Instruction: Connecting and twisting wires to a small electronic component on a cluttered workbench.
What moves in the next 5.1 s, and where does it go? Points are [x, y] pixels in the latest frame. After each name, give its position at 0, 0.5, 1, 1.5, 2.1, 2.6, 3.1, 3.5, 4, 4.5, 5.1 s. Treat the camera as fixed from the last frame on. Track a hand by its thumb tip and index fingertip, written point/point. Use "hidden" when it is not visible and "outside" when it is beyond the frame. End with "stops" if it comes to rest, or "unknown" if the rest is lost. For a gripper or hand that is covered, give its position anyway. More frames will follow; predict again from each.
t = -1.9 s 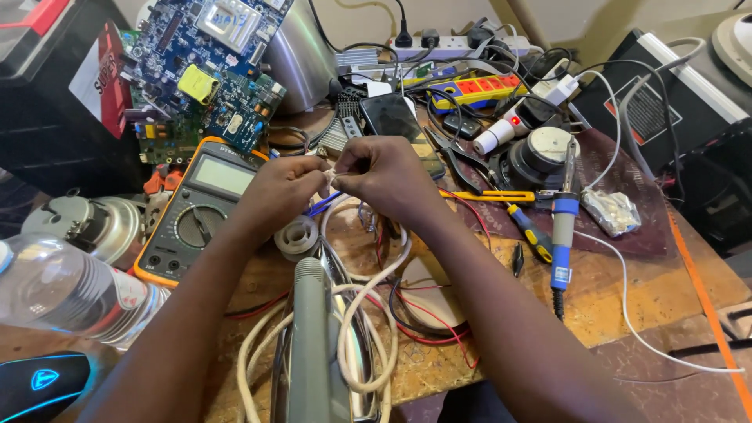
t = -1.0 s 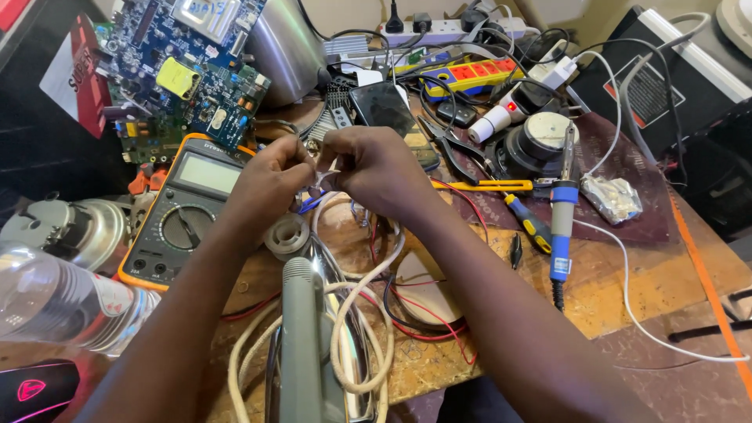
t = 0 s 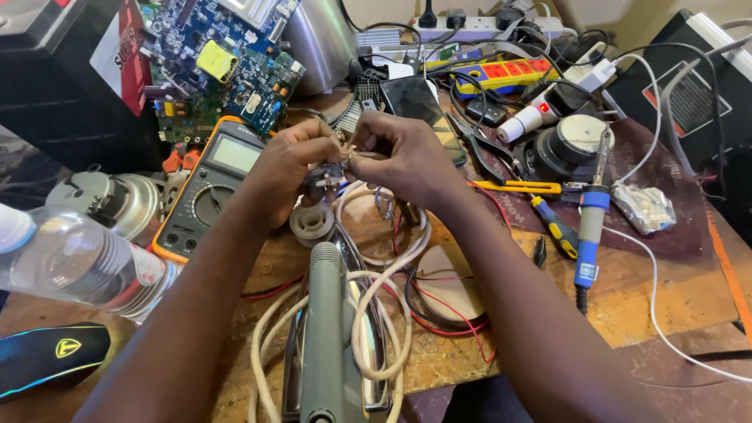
left hand: [342, 154]/[340, 152] [343, 152]/[346, 142] [336, 150]/[350, 140] [346, 152]/[347, 142] [342, 153]/[340, 158] [339, 160]/[341, 158] [337, 156]/[341, 146] [327, 152]/[331, 139] [334, 153]/[337, 139] [338, 155]/[346, 141] [338, 153]/[338, 146]
right hand: [352, 161]/[354, 154] [354, 157]/[355, 144] [363, 151]/[360, 140] [347, 156]/[349, 143] [343, 162]/[344, 157] [345, 168]/[345, 158] [345, 162]/[341, 151] [347, 153]/[347, 144] [343, 152]/[342, 143] [357, 138]/[360, 144] [357, 139]/[355, 130]

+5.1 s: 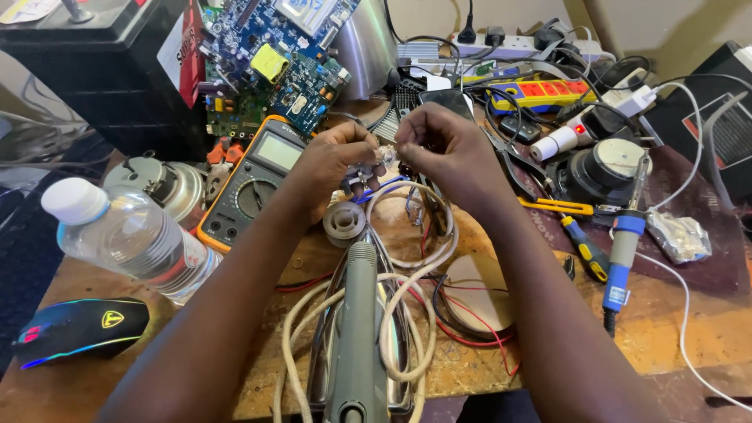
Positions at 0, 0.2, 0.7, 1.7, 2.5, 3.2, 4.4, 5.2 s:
off-white three-pin plug: [362, 175] [360, 174] [358, 175] [329, 149] [365, 175] [364, 178] [365, 172] [374, 176]
beige braided power cord: [423, 270] [422, 270] [423, 270] [407, 274] [417, 268] [419, 269] [418, 262] [424, 264]
left hand: [379, 159]/[379, 152] [377, 156]/[375, 151] [376, 159]/[378, 146] [343, 127]/[346, 128] [378, 155]/[376, 157] [380, 159]/[385, 155] [378, 156]/[374, 142] [390, 146]/[392, 144]
right hand: [400, 147]/[399, 138] [394, 159]/[396, 148] [387, 165]/[384, 155] [422, 120]/[412, 128] [418, 131]/[414, 137] [393, 155]/[391, 150] [385, 143]/[385, 147] [390, 139]/[392, 152]

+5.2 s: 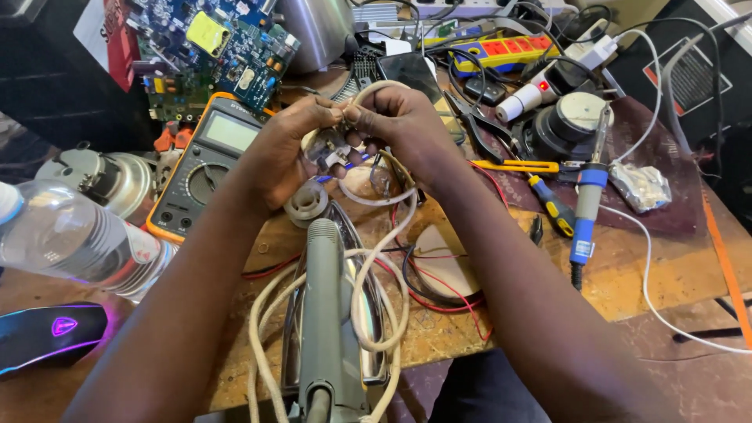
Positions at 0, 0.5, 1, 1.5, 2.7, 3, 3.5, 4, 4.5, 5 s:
off-white three-pin plug: [330, 149] [332, 151] [335, 159] [337, 154] [336, 154] [332, 153] [326, 134] [323, 128] [317, 116] [325, 112]
left hand: [343, 116]/[346, 114] [343, 122]/[359, 129] [348, 129]/[345, 138] [347, 128]/[345, 136] [353, 121]/[357, 130] [346, 128]/[345, 128] [340, 139]/[344, 115] [335, 159]/[338, 106] [321, 149]/[331, 97] [331, 126]/[348, 77]
right hand: [343, 108]/[347, 122] [349, 117]/[358, 128] [352, 122]/[370, 154] [355, 130]/[345, 119] [350, 140]/[342, 125] [353, 141]/[348, 132] [353, 139]/[346, 121] [368, 130]/[356, 122] [381, 111]/[365, 98] [356, 129]/[354, 112]

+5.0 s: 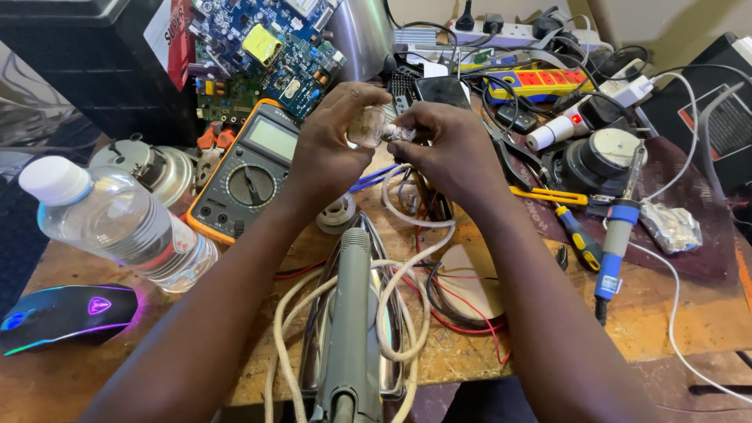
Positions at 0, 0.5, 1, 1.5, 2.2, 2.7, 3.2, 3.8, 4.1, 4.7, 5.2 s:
off-white three-pin plug: [367, 127] [372, 128] [367, 130] [364, 130] [360, 129] [359, 136] [365, 173] [360, 172] [363, 171] [360, 175] [379, 179]
left hand: [369, 141]/[394, 97] [387, 160]/[390, 99] [388, 158]/[394, 122] [380, 158]/[389, 121] [380, 157]/[379, 119] [375, 144]/[378, 124] [393, 155]/[394, 150] [385, 158]/[388, 137] [386, 158]/[389, 137] [382, 164]/[387, 142] [403, 172]/[401, 145]
right hand: [393, 145]/[394, 129] [402, 134]/[401, 123] [402, 135]/[397, 123] [396, 139]/[394, 127] [413, 132]/[406, 125] [407, 122]/[408, 109] [404, 117]/[405, 107] [390, 138]/[390, 133] [403, 131]/[401, 129] [391, 148]/[389, 142] [409, 133]/[408, 133]

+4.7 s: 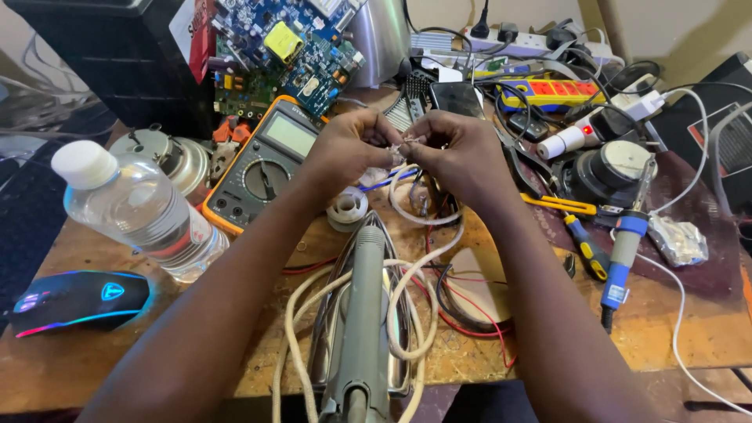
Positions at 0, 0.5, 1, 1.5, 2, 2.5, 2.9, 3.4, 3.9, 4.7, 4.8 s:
off-white three-pin plug: [374, 174] [394, 179] [388, 179] [389, 174] [382, 172] [378, 163] [380, 153] [385, 150] [391, 152] [383, 142] [383, 143]
left hand: [397, 164]/[402, 142] [418, 173]/[417, 146] [408, 150]/[406, 135] [408, 150]/[410, 131] [403, 154]/[403, 131] [396, 134]/[390, 128] [402, 174]/[394, 137] [390, 173]/[405, 149] [400, 176]/[418, 149] [405, 171]/[410, 145] [408, 161]/[408, 140]
right hand: [407, 149]/[405, 143] [425, 134]/[424, 134] [415, 130]/[411, 125] [416, 137]/[413, 127] [415, 144]/[411, 129] [417, 139]/[414, 130] [417, 148]/[409, 136] [415, 147]/[415, 138] [416, 154]/[420, 132] [411, 155]/[412, 140] [410, 152]/[412, 137]

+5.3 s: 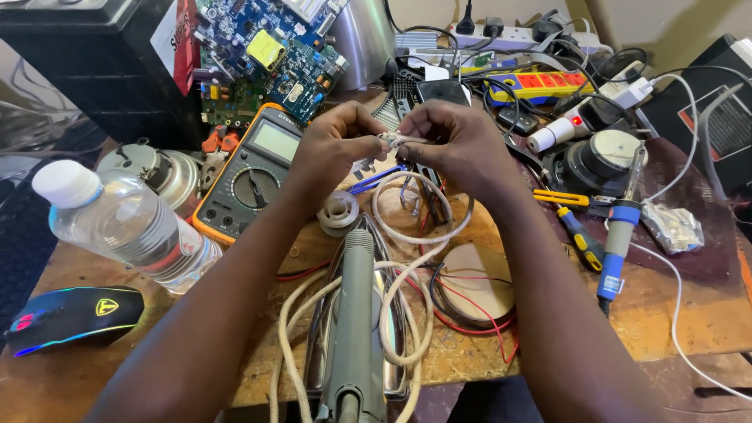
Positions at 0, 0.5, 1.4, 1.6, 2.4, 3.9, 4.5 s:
off-white three-pin plug: [365, 161] [368, 171] [367, 178] [363, 178] [361, 175] stops
left hand: [384, 149]/[387, 131] [389, 145]/[394, 144] [392, 155]/[399, 157] [389, 150]/[394, 152] [383, 153]/[390, 158] [386, 153]/[391, 150] [377, 153]/[384, 140]
right hand: [397, 152]/[400, 134] [398, 138]/[398, 131] [392, 151]/[391, 143] [391, 150]/[394, 140] [384, 158]/[388, 148] [391, 155]/[392, 140] [389, 155]/[393, 141]

